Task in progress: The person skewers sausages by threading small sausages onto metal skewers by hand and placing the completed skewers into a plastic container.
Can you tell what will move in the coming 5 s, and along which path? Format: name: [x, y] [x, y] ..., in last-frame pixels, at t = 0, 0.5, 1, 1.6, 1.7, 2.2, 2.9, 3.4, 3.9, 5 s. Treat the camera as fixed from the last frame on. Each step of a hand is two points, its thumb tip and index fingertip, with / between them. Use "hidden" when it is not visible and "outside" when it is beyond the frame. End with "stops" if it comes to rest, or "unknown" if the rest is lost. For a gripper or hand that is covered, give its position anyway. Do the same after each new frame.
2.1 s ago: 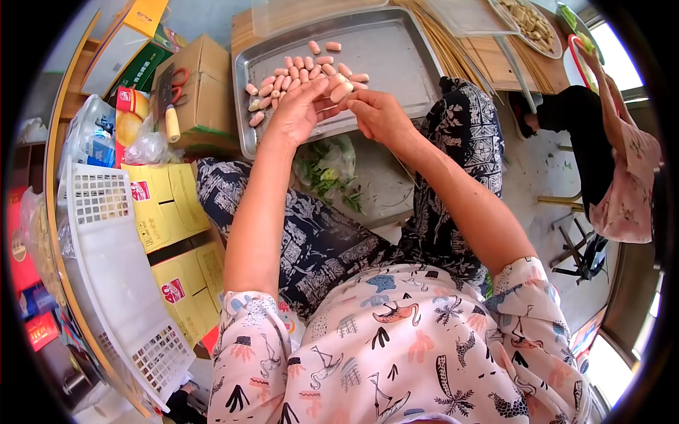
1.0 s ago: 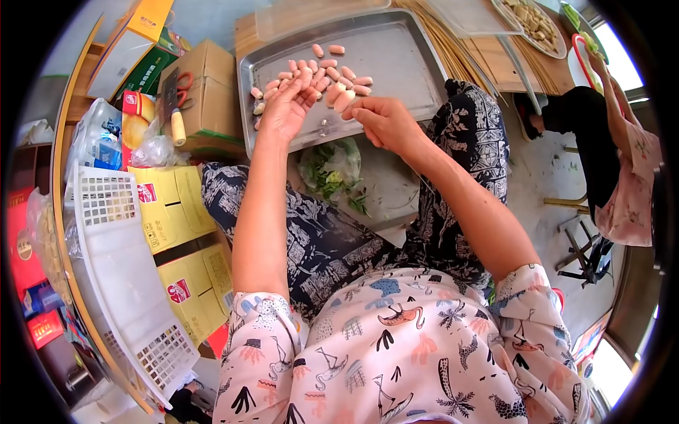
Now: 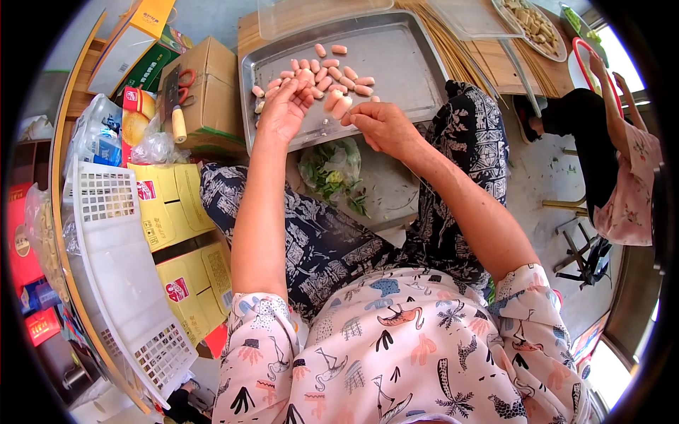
small pink sausage: [303, 78] [306, 78] [303, 78] [302, 79] [303, 79] [310, 79] [335, 86] [338, 85] [328, 99] [326, 101]
small pink sausage: hidden hidden hidden hidden hidden hidden hidden [292, 107] [298, 86] [301, 84]
left hand: [305, 73]/[310, 73] [308, 74]/[312, 69] [295, 77]/[300, 75] [292, 78]/[301, 75] [294, 77]/[302, 74] [309, 75]/[316, 71] [291, 84]/[295, 82] [302, 116]/[301, 107] [293, 85]/[297, 82] [296, 80]/[301, 77]

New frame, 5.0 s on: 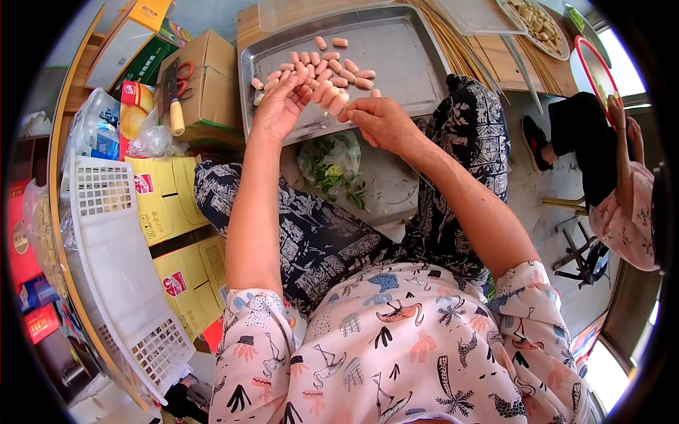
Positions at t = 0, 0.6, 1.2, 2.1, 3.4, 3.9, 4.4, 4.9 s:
metal skewer with sausages: [345, 109] [346, 109] [346, 106] [312, 93] outside stops
small pink sausage: [325, 93] [325, 91] [325, 88] [280, 81] hidden hidden hidden hidden
small pink sausage: [300, 76] [306, 78] [314, 78] [272, 75] hidden hidden hidden hidden
left hand: [295, 72]/[300, 69] [299, 75]/[306, 70] [307, 71]/[316, 67] [270, 72]/[273, 67] [272, 56]/[283, 47] [288, 48]/[308, 42] [294, 54]/[311, 49] [295, 58]/[309, 53]
right hand: [349, 115]/[344, 123] [351, 115]/[345, 124] [351, 112]/[346, 122] [353, 118]/[350, 112] outside outside [426, 10]/[425, 14] [521, 115]/[518, 118]

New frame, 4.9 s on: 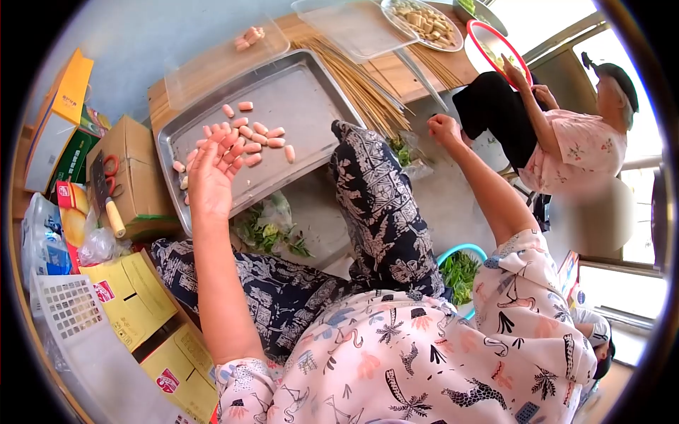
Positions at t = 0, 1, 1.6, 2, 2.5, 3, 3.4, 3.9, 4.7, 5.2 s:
thin metal skewer: hidden [384, 89] [383, 96] [292, 168] [203, 196] [220, 193] [223, 190] [232, 189] [265, 171] [292, 156]
left hand: [211, 142]/[223, 132] [231, 139]/[242, 131] [236, 137]/[247, 132] [228, 138]/[252, 133] [162, 162]/[179, 141] [182, 156]/[200, 141] [191, 153]/[210, 138] [198, 147]/[219, 139] [208, 141]/[233, 136] [259, 168]/[260, 160]
right hand: [427, 122]/[426, 125] [401, 105]/[403, 106] [408, 112]/[410, 119] [337, 178]/[344, 172] [334, 393]/[307, 392] [408, 423]/outside outside [244, 362]/[245, 353] [269, 177]/[263, 180] [286, 147]/[278, 153]

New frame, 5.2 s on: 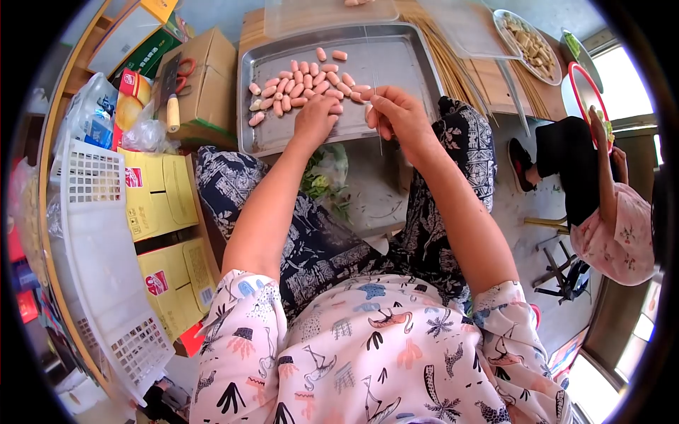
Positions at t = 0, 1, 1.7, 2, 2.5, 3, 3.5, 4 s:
thin metal skewer: [377, 108] [350, 124] [347, 126] [346, 124] [345, 124] [346, 124] [356, 117] [364, 114]
small pink sausage: [333, 96] [298, 75] [290, 74] [290, 74] [291, 73] [296, 73] [327, 83] [336, 80]
left hand: [336, 114]/[339, 107] [298, 69]/[306, 70] [282, 73]/[290, 74] [280, 73]/[291, 72] [288, 69]/[297, 70] [291, 65]/[300, 71] [318, 77]/[330, 79] [301, 108]/[303, 99]
right hand: [374, 96]/[364, 100] [376, 139]/[357, 142] [372, 144]/[354, 146] [371, 144]/[353, 147] [371, 144]/[353, 146] [372, 144]/[353, 146] [372, 134]/[356, 139] [379, 130]/[364, 134]

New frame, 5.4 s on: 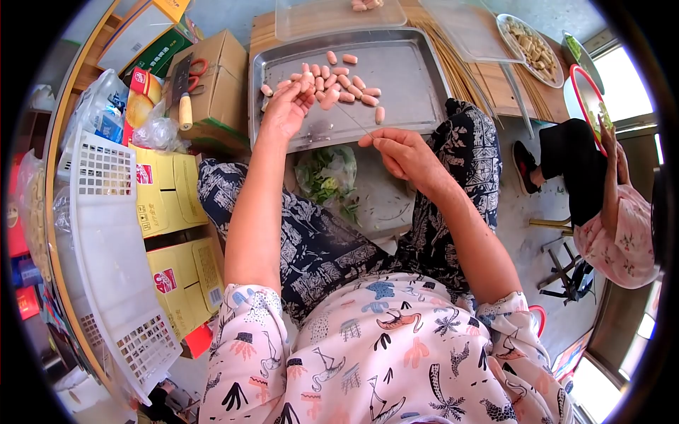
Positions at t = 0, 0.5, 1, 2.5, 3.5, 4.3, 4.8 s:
thin metal skewer: hidden [358, 124] [358, 125] [363, 123] [387, 114] [358, 127] [356, 125]
small pink sausage: hidden [330, 99] [329, 101] [336, 95] [370, 88] [338, 104] [335, 103]
small pink sausage: [306, 82] [305, 81] [304, 81] [325, 87] [366, 80] [331, 97] [328, 97]
small pink sausage: hidden hidden hidden hidden [339, 96] [306, 80] [305, 77]
left hand: [299, 81]/[304, 78] [299, 79]/[305, 77] [296, 79]/[303, 79] [319, 77]/[326, 78] [344, 104]/[347, 98] [302, 72]/[312, 79] [305, 69]/[317, 72]

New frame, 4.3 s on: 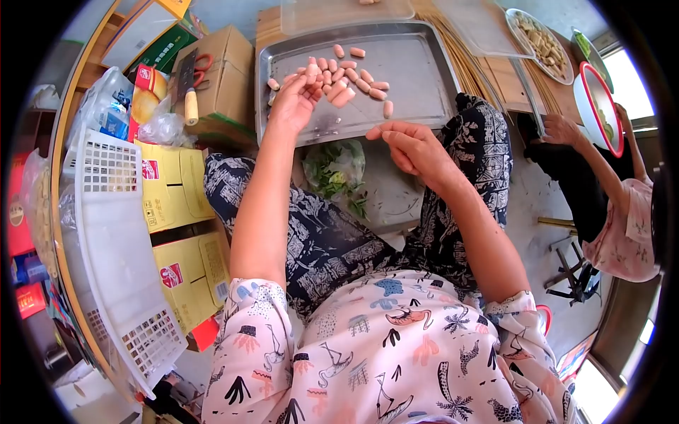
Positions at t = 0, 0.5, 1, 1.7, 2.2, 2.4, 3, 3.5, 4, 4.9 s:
thin metal skewer: [365, 121] [363, 119] [363, 120] [365, 118] [368, 115] [371, 114] [392, 109] [394, 112] [376, 122] hidden
small pink sausage: [344, 98] [341, 96] [341, 97] [342, 93] [347, 89] [352, 91] [380, 90] [382, 93] [361, 105] hidden
small pink sausage: [336, 91] [334, 91] [334, 90] [334, 88] [340, 82] [346, 84] [376, 82] [377, 84] [355, 98] hidden
small pink sausage: [312, 73] [311, 70] [312, 69] [320, 70] [335, 74] [342, 74] [371, 75] [373, 77] [348, 91] hidden
small pink sausage: hidden hidden hidden hidden hidden hidden [329, 93] [328, 91] [319, 79] [311, 78]
left hand: [308, 66]/[317, 72] [310, 62]/[322, 65] [304, 70]/[308, 68] [311, 61]/[323, 73] [332, 68]/[338, 65] [336, 67]/[347, 66] [331, 94]/[332, 85] [334, 97]/[331, 92] [320, 71]/[322, 72] [304, 71]/[315, 73]
right hand: [388, 134]/[373, 140] [387, 134]/[371, 139] [388, 135]/[372, 140] [387, 134]/[372, 140] [387, 131]/[372, 136] [386, 127]/[372, 132] [403, 120]/[387, 123] [404, 123]/[387, 125] [390, 133]/[375, 139] unknown

